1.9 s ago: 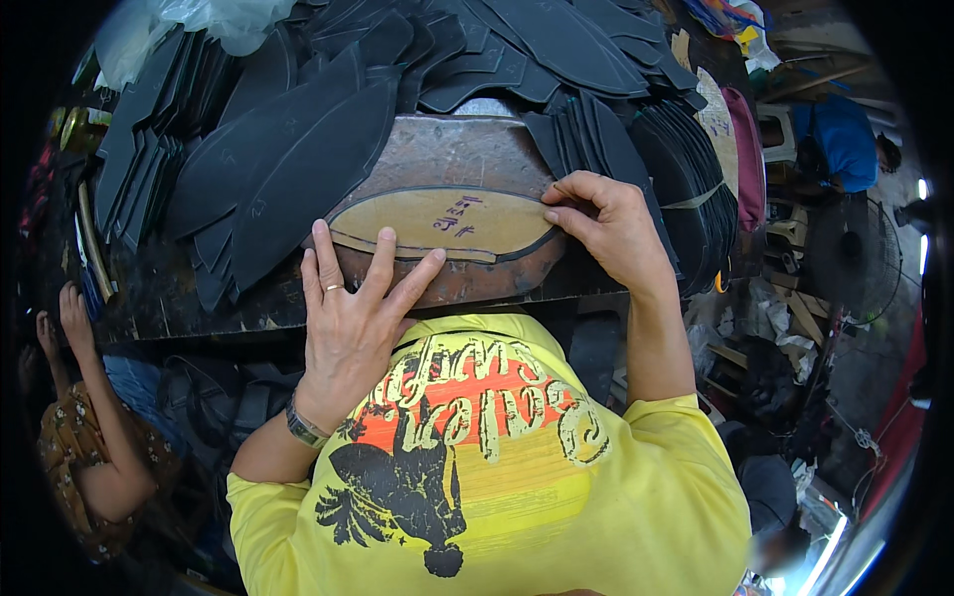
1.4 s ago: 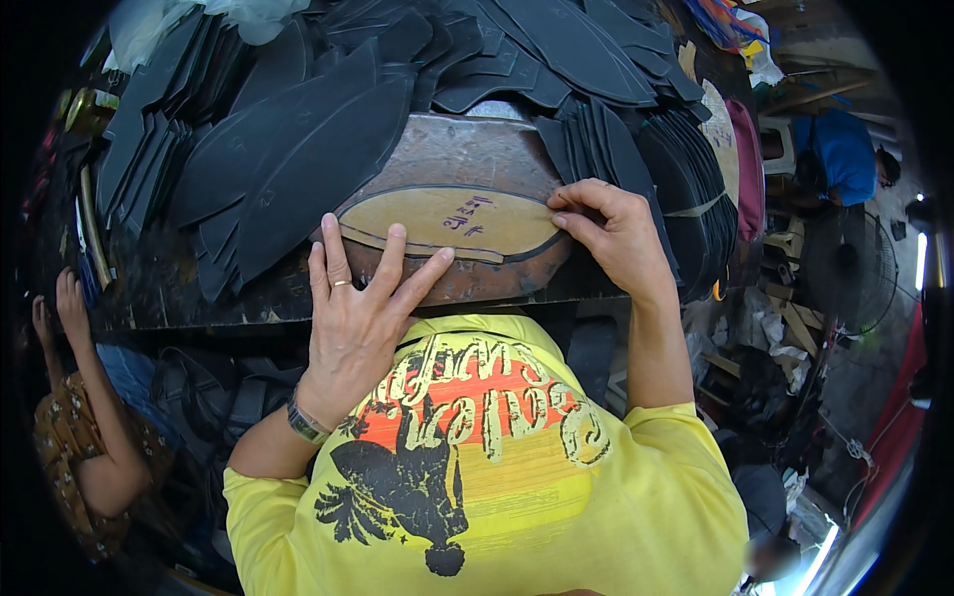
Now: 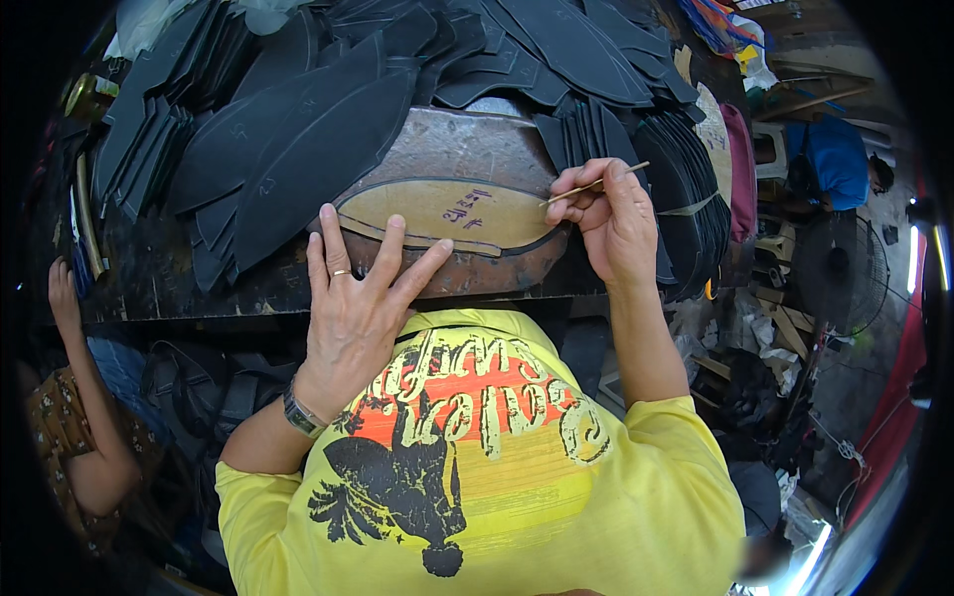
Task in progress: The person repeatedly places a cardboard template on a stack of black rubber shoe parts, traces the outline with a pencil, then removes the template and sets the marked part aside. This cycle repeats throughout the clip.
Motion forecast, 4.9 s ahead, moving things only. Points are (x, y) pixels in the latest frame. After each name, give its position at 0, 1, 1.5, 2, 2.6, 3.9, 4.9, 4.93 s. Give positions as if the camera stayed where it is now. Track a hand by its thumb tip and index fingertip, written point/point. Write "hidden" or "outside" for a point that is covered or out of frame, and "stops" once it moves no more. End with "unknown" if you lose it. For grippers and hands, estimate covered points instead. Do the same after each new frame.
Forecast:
thin marking pencil: (595, 183) (564, 219) (548, 237) (558, 249) (527, 253) (502, 220) (457, 224) (461, 215)
left hand: (407, 306)/(446, 246) (408, 307)/(448, 244) (407, 311)/(450, 247) (443, 330)/(447, 246) (423, 313)/(449, 245) (416, 301)/(450, 240) (399, 317)/(414, 247) (399, 316)/(414, 247)
right hand: (627, 159)/(585, 176) (602, 186)/(583, 185) (528, 247)/(514, 235) (521, 260)/(515, 251) (500, 254)/(488, 247) (468, 236)/(455, 226) (431, 243)/(423, 236) (432, 242)/(424, 234)

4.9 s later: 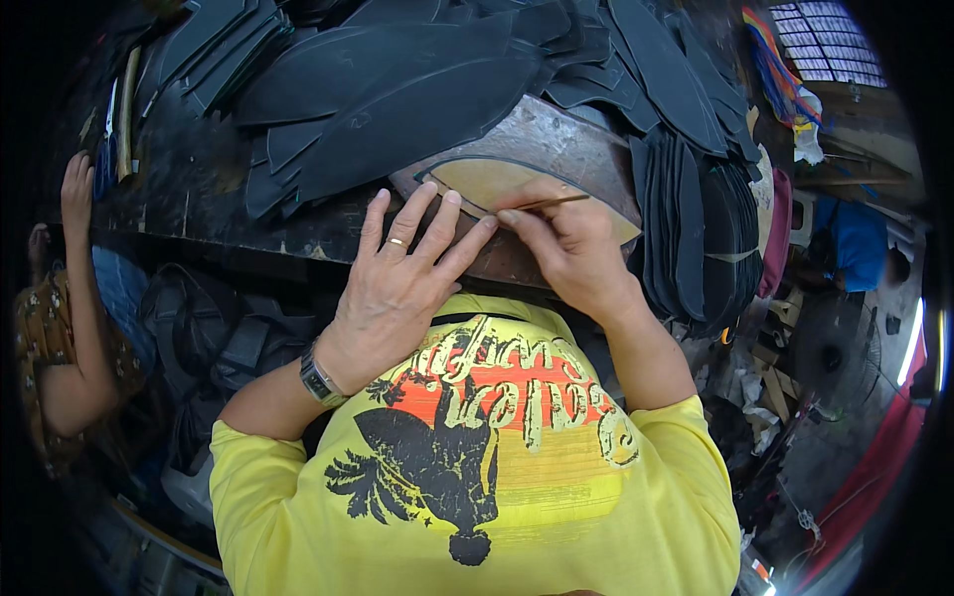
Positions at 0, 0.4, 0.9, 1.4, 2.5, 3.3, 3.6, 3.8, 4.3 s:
tan cardboard template: (522, 191) (520, 183) (526, 187) (588, 209) (594, 209) (528, 206) (693, 59) (706, 43) (675, 116)
thin marking pencil: (544, 203) (532, 192) (518, 197) (489, 159) (480, 146) (594, 198) (636, 196) (666, 195) (739, 196)
black leaf-shaped rubber piece: (522, 191) (522, 191) (522, 191) hidden hidden (528, 204) (658, 31) (673, 56) (673, 56)
black leaf-shaped rubber piece: (416, 119) (416, 119) (416, 119) (416, 119) (416, 119) (416, 119) (434, 108) (436, 98) (553, 207)
left hand: (449, 286)/(489, 221) (452, 274)/(490, 214) (445, 272)/(481, 220) (447, 266)/(484, 217) (449, 265)/(489, 212) (465, 254)/(476, 192) (393, 165)/(387, 102) (388, 159)/(370, 83) (498, 210)/(530, 170)
right hand: (508, 221)/(503, 211) (508, 204)/(499, 193) (486, 200)/(478, 189) (459, 172)/(450, 159) (449, 166)/(442, 156) (569, 225)/(591, 195) (704, 81)/(702, 76) (716, 55)/(709, 50) (695, 158)/(701, 125)

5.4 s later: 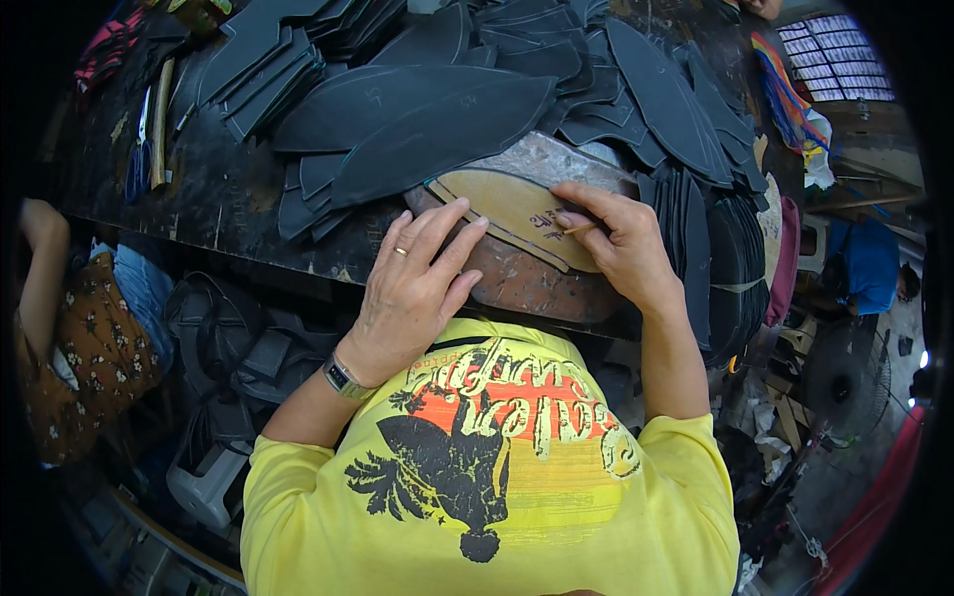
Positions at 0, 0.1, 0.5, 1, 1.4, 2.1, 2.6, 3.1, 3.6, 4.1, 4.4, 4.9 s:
thin marking pencil: (581, 226) (580, 225) (582, 221) (580, 219) (581, 218) (613, 221) (612, 220) (618, 224) (609, 221) (610, 229) (613, 234) (618, 243)
left hand: (469, 277)/(480, 223) (470, 276)/(480, 223) (469, 276)/(484, 222) (472, 275)/(484, 220) (473, 276)/(485, 218) (490, 308)/(521, 234) (478, 313)/(540, 247) (476, 308)/(537, 246) (472, 306)/(535, 243) (464, 309)/(534, 242) (462, 309)/(530, 242) (471, 305)/(535, 243)
right hand: (566, 218)/(558, 188) (565, 217)/(558, 188) (563, 218)/(558, 187) (564, 216)/(559, 187) (566, 215)/(556, 186) (589, 233)/(591, 208) (593, 234)/(595, 210) (605, 237)/(609, 219) (602, 235)/(603, 215) (604, 234)/(608, 220) (665, 223)/(653, 208) (594, 255)/(586, 243)

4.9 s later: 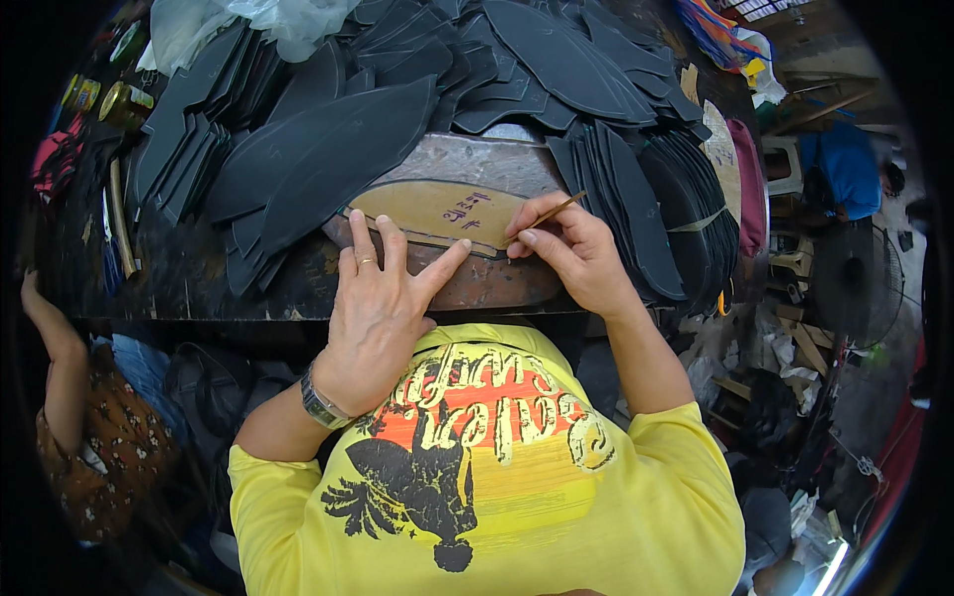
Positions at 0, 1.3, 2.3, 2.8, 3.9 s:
thin marking pencil: (547, 216) (557, 209) (519, 211) (499, 203) (445, 193)
right hand: (525, 235)/(514, 226) (528, 231)/(527, 222) (490, 231)/(484, 221) (475, 225)/(469, 215) (422, 215)/(415, 205)

